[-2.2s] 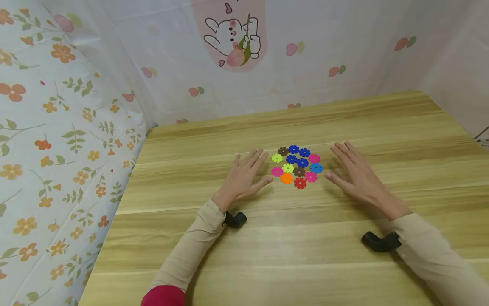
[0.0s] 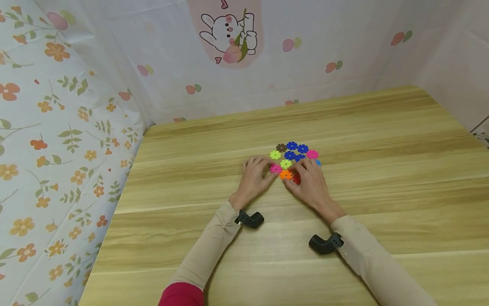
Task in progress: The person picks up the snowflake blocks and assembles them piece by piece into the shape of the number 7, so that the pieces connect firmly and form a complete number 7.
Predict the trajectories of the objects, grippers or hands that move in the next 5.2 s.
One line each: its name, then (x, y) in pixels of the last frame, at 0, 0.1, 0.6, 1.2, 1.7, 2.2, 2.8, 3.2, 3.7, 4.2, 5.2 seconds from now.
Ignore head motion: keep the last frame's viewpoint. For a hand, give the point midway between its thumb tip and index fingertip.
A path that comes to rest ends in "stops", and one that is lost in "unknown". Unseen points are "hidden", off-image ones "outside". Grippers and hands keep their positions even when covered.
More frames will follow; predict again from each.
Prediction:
orange snowflake block: (286, 175) (287, 176) (294, 169) (293, 167) (290, 169) (290, 169) (289, 169) (288, 169) (286, 172) (286, 168) (282, 174)
right hand: (290, 176) (291, 177) (295, 172) (297, 169) (295, 171) (295, 170) (295, 171) (294, 171) (292, 173) (308, 177) (304, 183)

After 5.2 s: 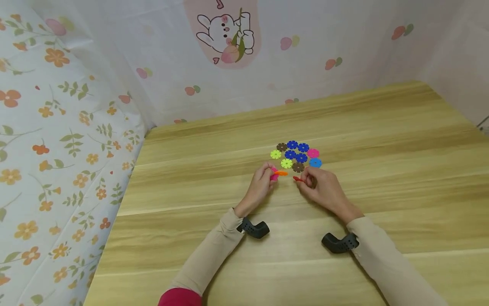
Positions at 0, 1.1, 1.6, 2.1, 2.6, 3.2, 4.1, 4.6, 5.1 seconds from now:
red snowflake block: (299, 179) (298, 171) (298, 171) (295, 173) (295, 173) (295, 172) (289, 176) stops
left hand: (277, 171) (285, 170) (285, 172) (285, 172) (285, 172) (285, 171) (295, 176) (294, 177) (294, 180)
right hand: (304, 182) (304, 175) (304, 175) (301, 175) (300, 176) (300, 176) (297, 179) (320, 170) (312, 170)

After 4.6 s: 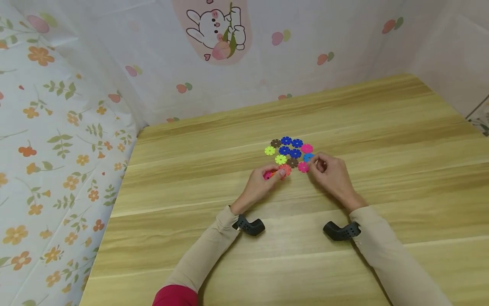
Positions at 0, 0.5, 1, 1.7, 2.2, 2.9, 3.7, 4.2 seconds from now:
right hand: (313, 165) (306, 166) (306, 169) (309, 173) (310, 174) (303, 171) (300, 173) (298, 174)

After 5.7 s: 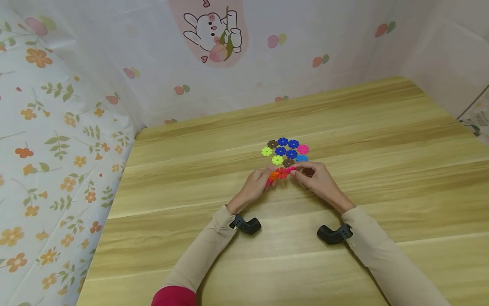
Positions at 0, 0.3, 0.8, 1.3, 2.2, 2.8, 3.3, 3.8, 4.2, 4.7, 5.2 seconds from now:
pink snowflake block: (269, 181) (269, 183) (269, 187) (266, 190) (262, 195) (264, 196) (264, 195) hidden hidden hidden hidden
orange snowflake block: (274, 177) (275, 177) (273, 180) (271, 183) (266, 189) (269, 189) hidden hidden hidden hidden hidden
red snowflake block: (281, 173) (282, 173) (282, 176) (275, 182) (271, 181) (273, 182) stops
pink snowflake block: (290, 169) (292, 168) (290, 170) (283, 175) (276, 172) (279, 174) stops
light blue snowflake block: (302, 159) (302, 159) (302, 159) (302, 159) (302, 159) (297, 160) (287, 167) (287, 169) stops
right hand: (293, 173) (298, 169) (295, 169) (290, 167) (308, 159) (301, 163) (294, 168) (296, 171) stops

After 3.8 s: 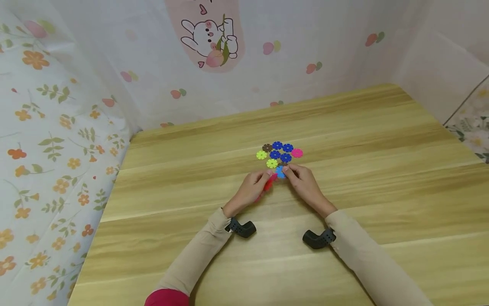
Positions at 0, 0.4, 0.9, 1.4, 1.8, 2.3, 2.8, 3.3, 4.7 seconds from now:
light blue snowflake block: (281, 172) (280, 172) (280, 172) (279, 173) (279, 172) (277, 173) (276, 174) (275, 167) (268, 169)

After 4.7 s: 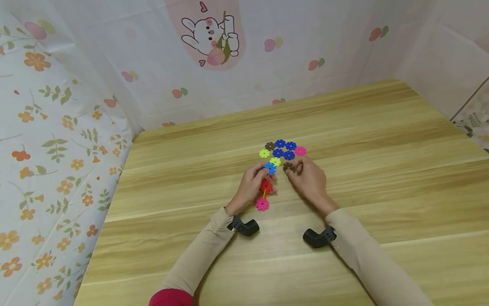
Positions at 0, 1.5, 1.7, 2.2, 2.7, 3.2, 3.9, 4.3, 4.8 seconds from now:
pink snowflake block: (262, 204) (260, 205) (260, 206) (266, 208) (272, 210) stops
light blue snowflake block: (270, 168) (270, 170) (271, 171) (272, 170) (267, 171) (261, 170) stops
brown snowflake block: (288, 167) (280, 171) (279, 172) (279, 170) (280, 169) (274, 167) stops
yellow-green snowflake block: (275, 162) (275, 162) (275, 162) (275, 162) (275, 162) (275, 162) (281, 173) (281, 174) (285, 168)
right hand: (293, 169) (281, 173) (281, 174) (282, 172) (282, 169) (282, 166) (284, 170) (286, 174) (292, 170)

